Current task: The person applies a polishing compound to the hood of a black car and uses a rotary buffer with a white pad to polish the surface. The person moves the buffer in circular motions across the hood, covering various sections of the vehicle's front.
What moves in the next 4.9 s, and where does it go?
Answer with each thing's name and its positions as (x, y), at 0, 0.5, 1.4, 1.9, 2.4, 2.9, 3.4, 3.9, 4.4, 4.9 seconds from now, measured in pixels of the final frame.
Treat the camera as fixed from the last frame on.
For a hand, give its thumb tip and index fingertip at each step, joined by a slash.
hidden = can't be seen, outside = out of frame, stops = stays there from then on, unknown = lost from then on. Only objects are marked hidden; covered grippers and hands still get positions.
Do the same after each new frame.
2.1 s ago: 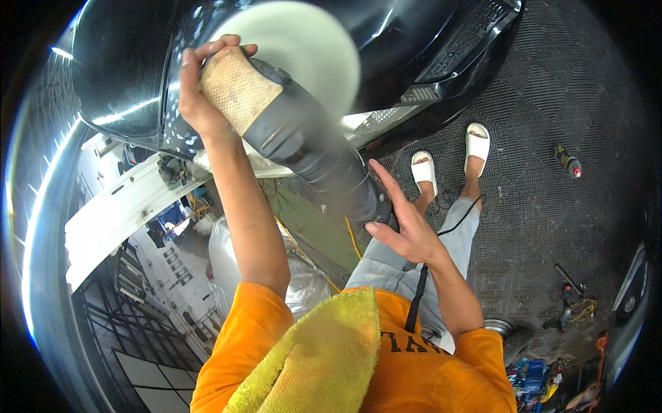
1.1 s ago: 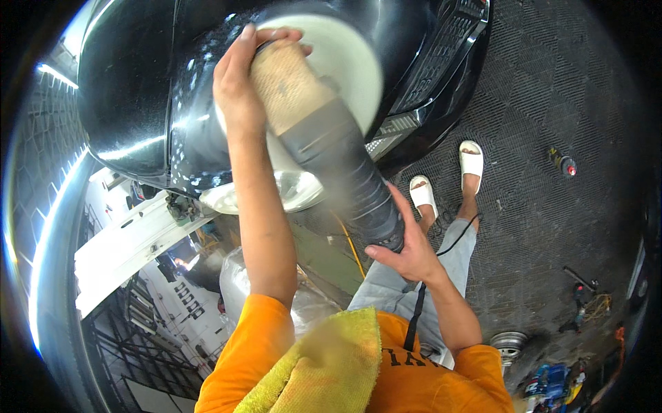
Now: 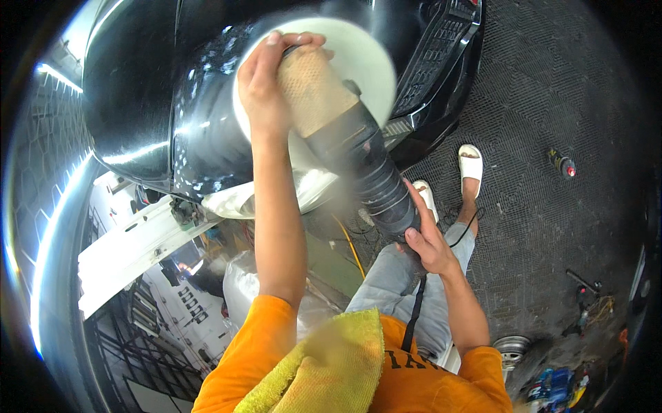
rotary buffer with white pad: (341, 136) (305, 176) (387, 155) (398, 122) (353, 198) (438, 115) (459, 93) (448, 113) (384, 170) (283, 179)
left hand: (270, 37)/(308, 39) (223, 99)/(254, 92) (335, 63)/(360, 72) (351, 16)/(377, 31) (268, 143)/(299, 135) (389, 6)/(406, 24) outside/(427, 12) (396, 15)/(415, 30) (318, 89)/(347, 93) (197, 117)/(229, 107)
right hand: (407, 230)/(406, 186) (376, 252)/(377, 207) (413, 245)/(429, 194) (414, 229)/(431, 176) (404, 269)/(405, 216) (464, 223)/(468, 168) (485, 206)/(487, 152) (482, 213)/(482, 160) (422, 257)/(429, 202) (339, 268)/(358, 207)

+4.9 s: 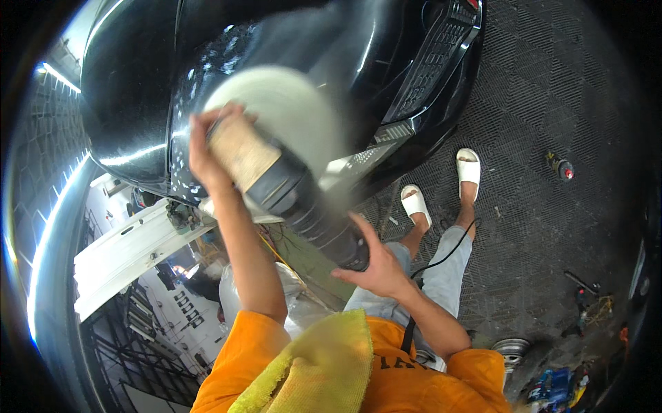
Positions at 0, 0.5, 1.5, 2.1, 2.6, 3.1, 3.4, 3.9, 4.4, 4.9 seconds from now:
rotary buffer with white pad: (281, 183) (353, 132) (237, 173) (244, 138) (210, 203) (221, 213) (259, 160) (290, 139) (229, 213) (287, 155)
left hand: (193, 119)/(227, 109) (305, 15)/(344, 35) (160, 117)/(190, 104) (167, 70)/(206, 57) (143, 163)/(163, 151) (150, 179)/(169, 166) (182, 80)/(222, 74) (220, 33)/(260, 41) (155, 175)/(178, 163) (186, 109)/(222, 93)
right hand: (338, 273)/(357, 211) (363, 254)/(396, 206) (314, 258)/(321, 205) (317, 238)/(331, 185) (276, 268)/(281, 219) (282, 283)/(289, 225) (316, 263)/(338, 203) (330, 256)/(357, 196) (297, 286)/(299, 226) (374, 254)/(383, 181)

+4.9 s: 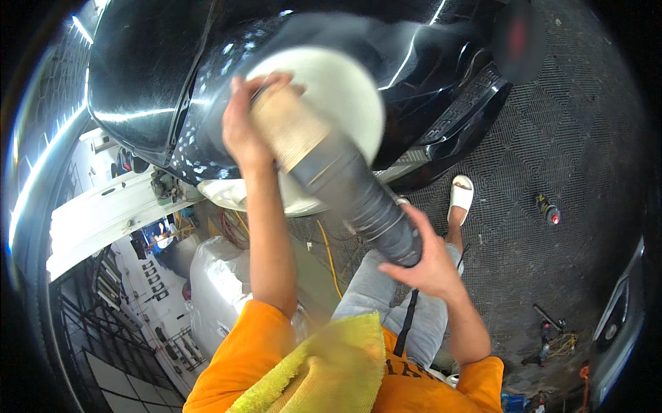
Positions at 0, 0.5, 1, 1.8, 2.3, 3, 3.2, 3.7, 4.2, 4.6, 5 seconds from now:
rotary buffer with white pad: (326, 163) (363, 194) (404, 172) (387, 118) (244, 165) (416, 157) (367, 166) (202, 218) (328, 214) (266, 217) (197, 208)
left hand: (227, 88)/(268, 80) (256, 127)/(297, 121) (302, 86)/(344, 87) (300, 3)/(353, 19) (156, 111)/(191, 98) (429, 69)/(436, 74) (354, 79)/(365, 78) (163, 176)/(172, 168) (333, 153)/(346, 155) (241, 161)/(259, 160) (155, 153)/(162, 150)
right hand: (383, 267)/(403, 203) (431, 285)/(435, 220) (463, 269)/(467, 203) (414, 253)/(439, 188) (304, 261)/(322, 197) (388, 264)/(407, 239) (358, 266)/(383, 235) (243, 280)/(255, 240) (311, 281)/(336, 259) (279, 281)/(303, 256) (229, 270)/(244, 233)

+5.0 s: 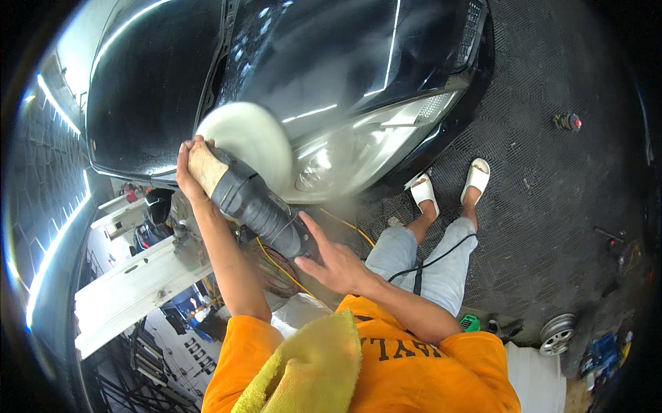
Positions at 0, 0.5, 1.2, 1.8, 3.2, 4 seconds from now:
rotary buffer with white pad: (244, 193) (329, 85) (289, 104) (243, 149) (326, 66) (308, 116)
left hand: (183, 146)/(192, 141) outside/(304, 0) (232, 29)/(250, 28) (183, 94)/(194, 90) outside (249, 43)/(267, 41)
right hand: (302, 262)/(311, 213) (369, 191)/(380, 149) (339, 207)/(356, 154) (307, 227)/(317, 170) (374, 178)/(388, 124) (370, 219)/(377, 171)

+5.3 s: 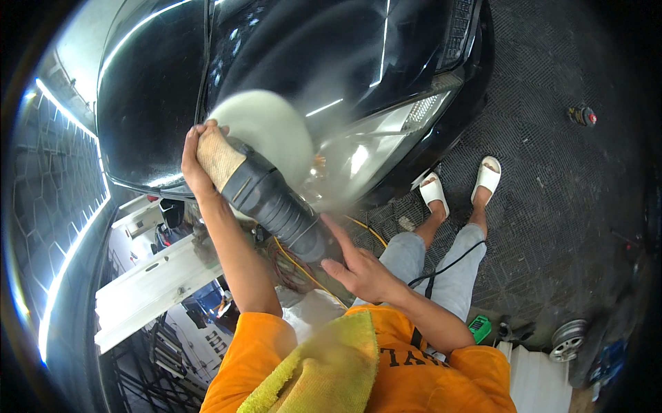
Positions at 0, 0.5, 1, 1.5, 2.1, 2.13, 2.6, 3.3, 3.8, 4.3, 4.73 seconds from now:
rotary buffer with white pad: (255, 186) (374, 149) (370, 167) (249, 202) (407, 44) (416, 39) (399, 61) (402, 100) (430, 113) (425, 108) (467, 40)
left hand: (190, 131)/(204, 125) (341, 58)/(361, 65) (342, 75)/(356, 83) (188, 155)/(200, 149) outside outside outside (340, 7)/(353, 12) (389, 15)/(396, 26) (370, 13)/(380, 22) outside
right hand: (327, 263)/(330, 215) (409, 258)/(416, 215) (402, 265)/(409, 226) (319, 265)/(321, 219) (461, 156)/(451, 127) (467, 152)/(455, 124) (454, 177)/(442, 144) (459, 205)/(450, 164) (476, 212)/(459, 179) (479, 203)/(461, 171) (512, 134)/(488, 112)

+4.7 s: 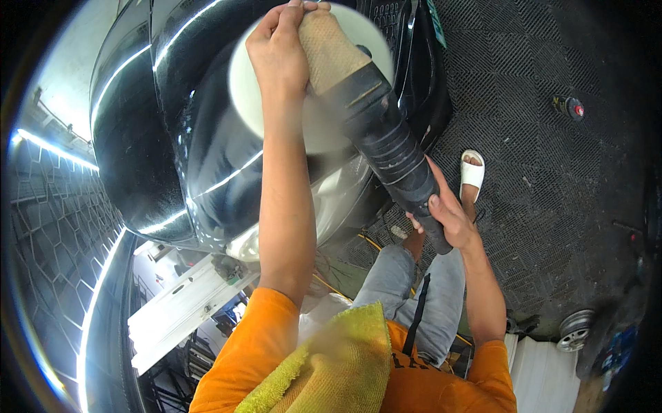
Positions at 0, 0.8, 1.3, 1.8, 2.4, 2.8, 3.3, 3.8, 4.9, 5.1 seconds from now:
rotary buffer with white pad: (362, 103) (311, 206) (277, 222) (302, 150) (238, 254) (239, 181) (226, 222) (220, 268) (220, 248) (191, 198)
left hand: (293, 4)/(315, 10) (233, 140)/(252, 132) (203, 171)/(219, 162) (235, 71)/(258, 67) (181, 222)/(188, 216) (173, 121)/(189, 111) (165, 179)/(175, 171) (181, 248)/(184, 243) (188, 236)/(192, 227) (161, 181)/(166, 168)
right hand: (432, 195)/(419, 158) (383, 273)/(379, 232) (356, 288)/(355, 241) (357, 261)/(376, 197) (305, 314)/(304, 260) (309, 275)/(321, 210) (293, 298)/(296, 238) (279, 315)/(269, 265) (278, 298)/(261, 236) (261, 259)/(226, 196)

